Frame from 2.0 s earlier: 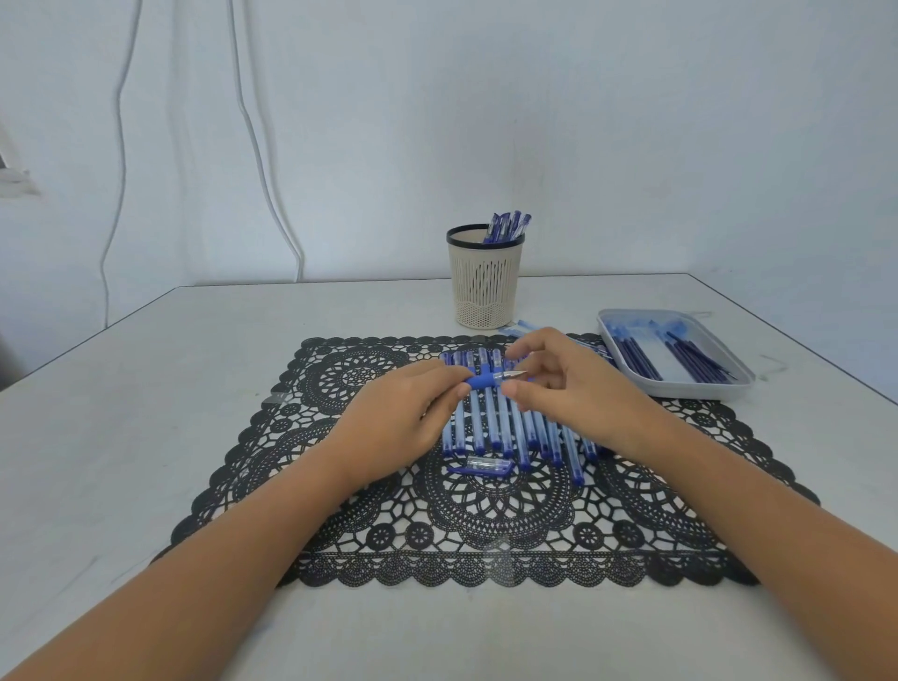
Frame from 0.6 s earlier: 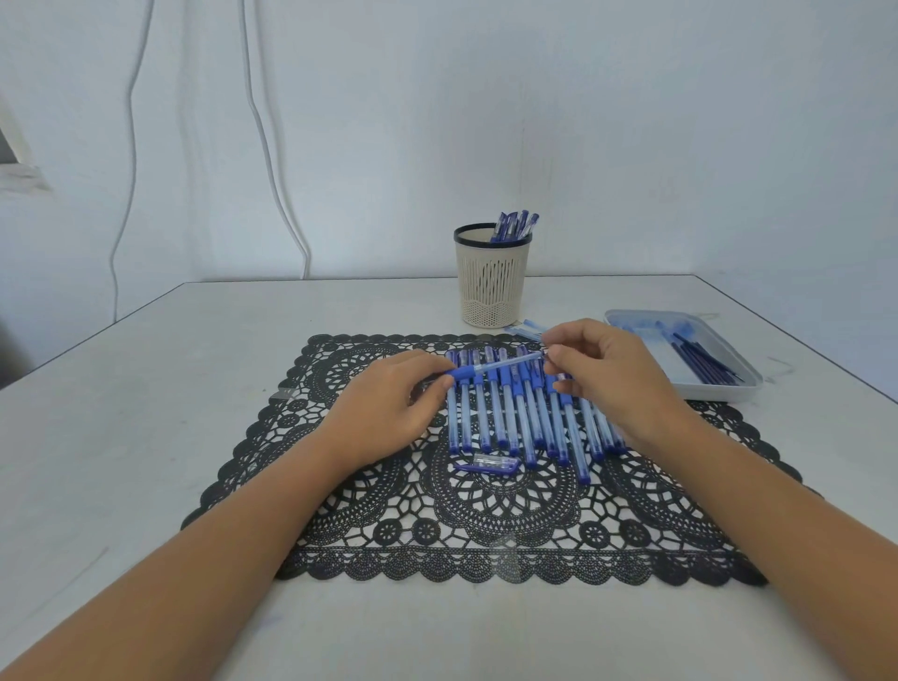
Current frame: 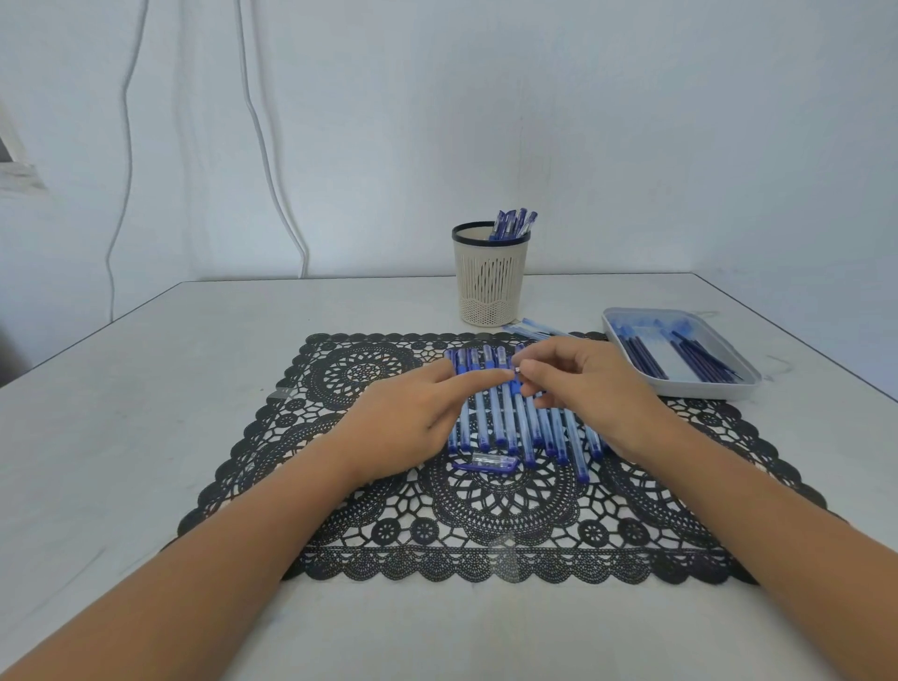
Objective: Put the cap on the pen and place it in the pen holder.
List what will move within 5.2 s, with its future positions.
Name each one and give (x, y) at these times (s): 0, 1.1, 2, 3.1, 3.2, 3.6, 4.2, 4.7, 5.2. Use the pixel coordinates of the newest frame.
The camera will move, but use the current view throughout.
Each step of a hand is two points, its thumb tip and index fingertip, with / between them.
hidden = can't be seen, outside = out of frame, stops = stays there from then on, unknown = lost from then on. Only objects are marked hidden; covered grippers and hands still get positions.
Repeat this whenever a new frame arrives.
blue pen: (452, 381) (452, 397) (447, 394) (431, 391) (433, 392) (435, 393) (434, 378) stops
silver pen tip: (516, 371) (517, 394) (527, 382) (495, 412) (476, 412) (476, 412) hidden hidden hidden
empty pale refill: hidden (493, 393) (489, 384) (474, 382) (479, 381) (494, 380) (563, 338) stops
left hand: (465, 400)/(517, 361) (484, 396)/(480, 391) (480, 389)/(480, 383) (467, 386)/(464, 379) (468, 387)/(467, 380) (473, 388)/(475, 381) (445, 376)/(459, 351) stops
right hand: (518, 362)/(505, 359) (507, 391)/(508, 397) (516, 379)/(491, 371) (499, 404)/(479, 413) (516, 369)/(498, 366) (527, 365)/(519, 373) (603, 340)/(601, 340) (682, 350)/(686, 361) (660, 365)/(661, 375)

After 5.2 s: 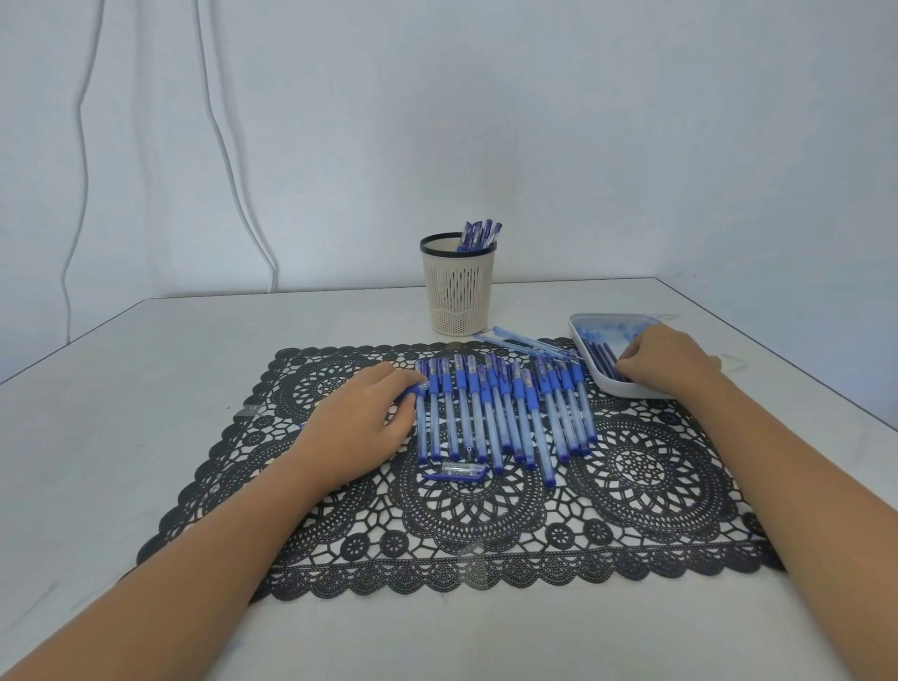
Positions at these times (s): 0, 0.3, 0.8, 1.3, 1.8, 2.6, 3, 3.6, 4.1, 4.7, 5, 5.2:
blue pen: (404, 393) (403, 393) (398, 390) (399, 389) (399, 390) (417, 401) (418, 399) (407, 393) (409, 396) (424, 403) (431, 407) (432, 406)
silver pen tip: hidden hidden hidden hidden hidden hidden hidden (466, 442) (474, 378) (466, 389) (469, 394) (470, 397)
dark blue ink refill: hidden hidden (550, 316) (485, 374) (489, 373) (461, 389) (451, 389) (437, 381) (444, 384) hidden hidden hidden
left hand: (416, 388)/(429, 367) (416, 388)/(429, 367) (417, 388)/(425, 365) (418, 387)/(429, 366) (419, 388)/(431, 366) (442, 402)/(444, 384) (447, 399)/(447, 385) (430, 392)/(433, 378) (435, 394)/(437, 382) (452, 399)/(455, 387) (461, 405)/(462, 395) (460, 403)/(460, 391)
right hand: (624, 368)/(624, 377) (634, 365)/(642, 368) (570, 323)/(563, 323) (514, 369)/(504, 369) (514, 371)/(503, 371) (468, 384)/(452, 353) (479, 378)/(475, 379) (467, 447)/(444, 447) (475, 375)/(465, 373) (462, 394)/(454, 385) (459, 381)/(465, 395) (463, 379)/(470, 405)

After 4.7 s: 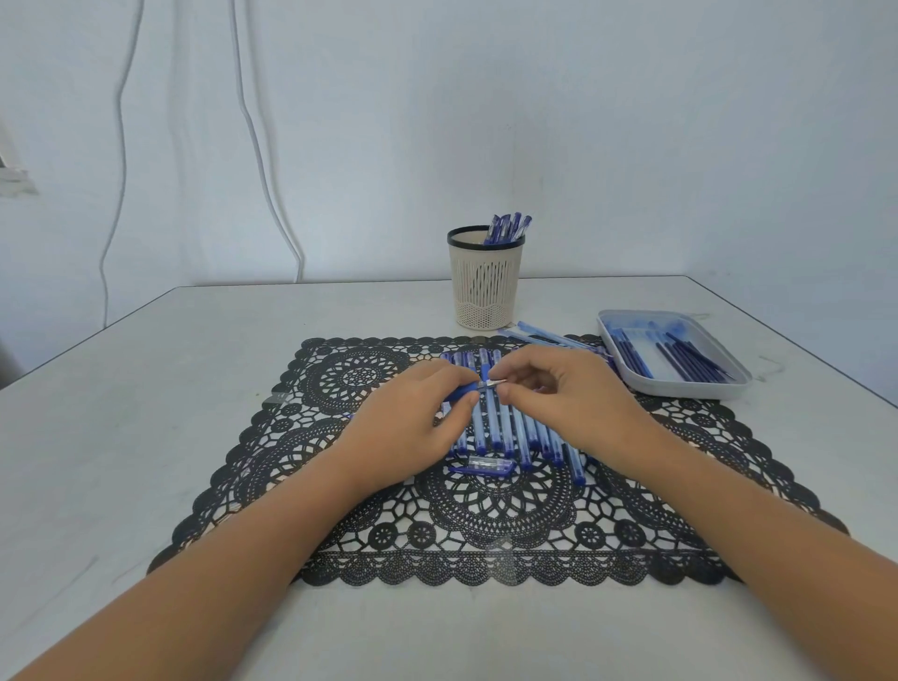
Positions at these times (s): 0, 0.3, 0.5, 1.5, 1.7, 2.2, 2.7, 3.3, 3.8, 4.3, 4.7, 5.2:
blue pen: (452, 396) (459, 400) (461, 399) (460, 396) (449, 396) (438, 389) (444, 393) (456, 400) (428, 367) (440, 172) (488, 212) (509, 235)
clear blue pen cap: (483, 466) (483, 466) (483, 466) (483, 466) (483, 466) (495, 415) (506, 378) (507, 390) (475, 348) (448, 110) (488, 164) (513, 217)
left hand: (482, 392)/(483, 381) (491, 399)/(490, 389) (490, 397)/(488, 385) (487, 392)/(486, 385) (475, 397)/(472, 387) (462, 389)/(464, 376) (473, 394)/(480, 379) (483, 402)/(486, 405) (450, 364)/(457, 352) (444, 150)/(444, 145) (487, 195)/(492, 200) (462, 279)/(462, 284)
right hand: (491, 388)/(483, 379) (489, 375)/(494, 389) (493, 373)/(499, 399) (493, 381)/(501, 404) (483, 408)/(497, 402) (494, 423)/(498, 428) (511, 373)/(509, 388) (501, 389)/(492, 392) (524, 372)/(511, 351) (524, 386)/(517, 356) stops

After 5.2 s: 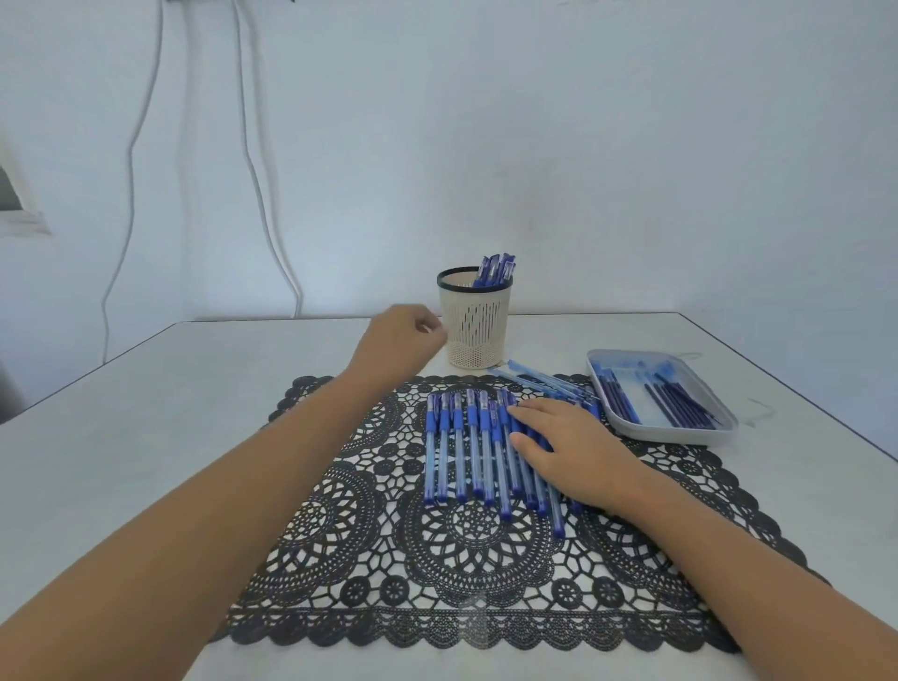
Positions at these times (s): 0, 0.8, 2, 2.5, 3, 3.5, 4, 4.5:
blue pen: (431, 448) (408, 416) (432, 432) (413, 425) (426, 429) (430, 429) stops
clear blue pen cap: (432, 403) (445, 398) (505, 426) (462, 510) (466, 531) stops
silver pen tip: hidden hidden (485, 426) (473, 411) (491, 418) (489, 419) (490, 425) (500, 425)
left hand: (445, 323)/(446, 328) (418, 418)/(430, 400) (440, 434)/(440, 436) (430, 423)/(428, 427) (445, 428)/(447, 426) (447, 420)/(442, 440) (447, 428)/(454, 430) (446, 429)/(455, 430)
right hand: (508, 427)/(501, 395) (509, 416)/(496, 390) (483, 445)/(486, 426) (447, 525)/(433, 504) (496, 401)/(505, 424) (491, 414)/(490, 426) (483, 420)/(489, 423) (488, 427)/(482, 407)

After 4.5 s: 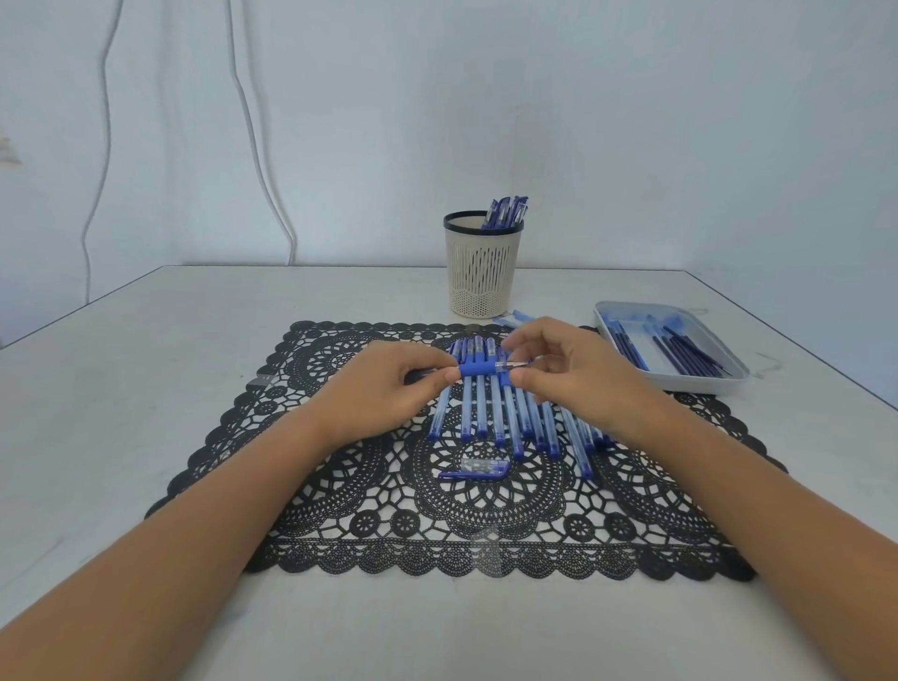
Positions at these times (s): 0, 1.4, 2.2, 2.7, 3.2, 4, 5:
blue pen: (446, 371) (427, 369) (414, 360) (420, 362) (420, 366) (421, 368) (412, 355)
left hand: (457, 369)/(466, 372) (442, 365)/(452, 366) (430, 360)/(436, 360) (436, 362)/(440, 363) (438, 364)/(443, 364) (440, 367)/(445, 364) (427, 355)/(432, 352)
right hand: (502, 367)/(496, 347) (486, 381)/(474, 374) (613, 306)/(608, 329) (589, 331)/(588, 326) (669, 335)/(663, 342) (665, 357)/(677, 362) (566, 332)/(541, 328)

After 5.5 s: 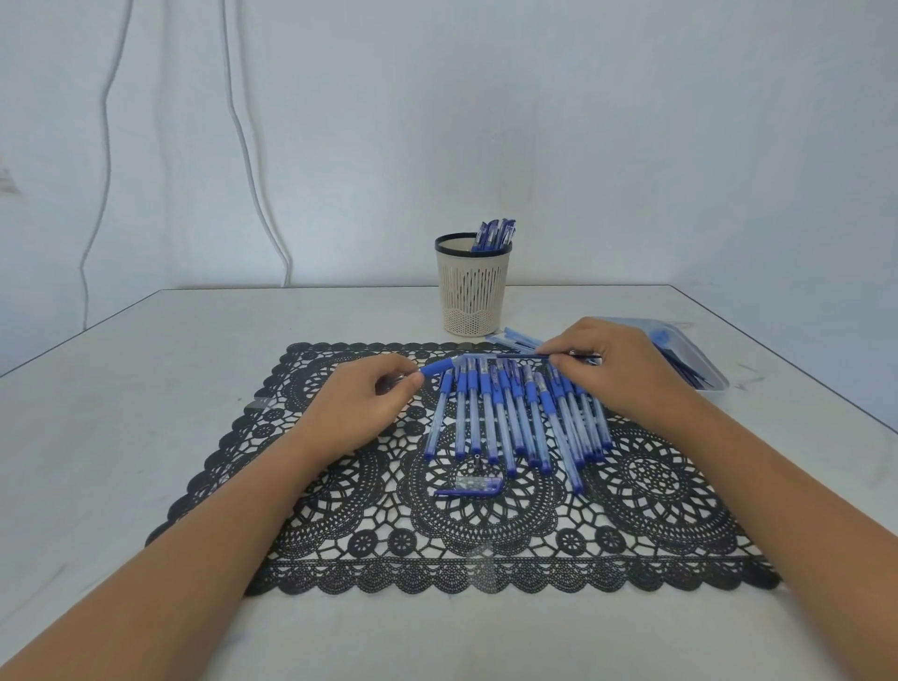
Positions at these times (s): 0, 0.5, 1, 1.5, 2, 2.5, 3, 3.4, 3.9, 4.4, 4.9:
blue pen: (406, 375) (407, 377) (431, 390) (432, 389) (418, 384) (421, 384) (426, 385) (436, 388) stops
silver pen tip: hidden hidden hidden hidden (472, 449) (499, 372) (499, 370) (501, 378) stops
dark blue ink refill: (525, 357) (522, 363) (495, 382) (491, 381) (477, 373) (480, 371) (484, 373) hidden hidden hidden hidden
left hand: (420, 372)/(426, 372) (422, 379)/(426, 376) (448, 390)/(450, 390) (450, 388)/(455, 386) (435, 381)/(440, 381) (439, 381)/(443, 380) (444, 383)/(449, 380) (454, 385)/(459, 385) (456, 389)/(461, 387) (459, 391)/(463, 390) (459, 384)/(459, 383)
right hand: (552, 353)/(529, 348) (552, 356)/(527, 353) (497, 378)/(476, 345) (499, 378)/(495, 380) (472, 453)/(449, 450) (501, 369)/(493, 363) (504, 368)/(496, 362) (501, 350)/(500, 380) (496, 365)/(501, 391) (493, 376)/(502, 389) (499, 372)/(508, 389)

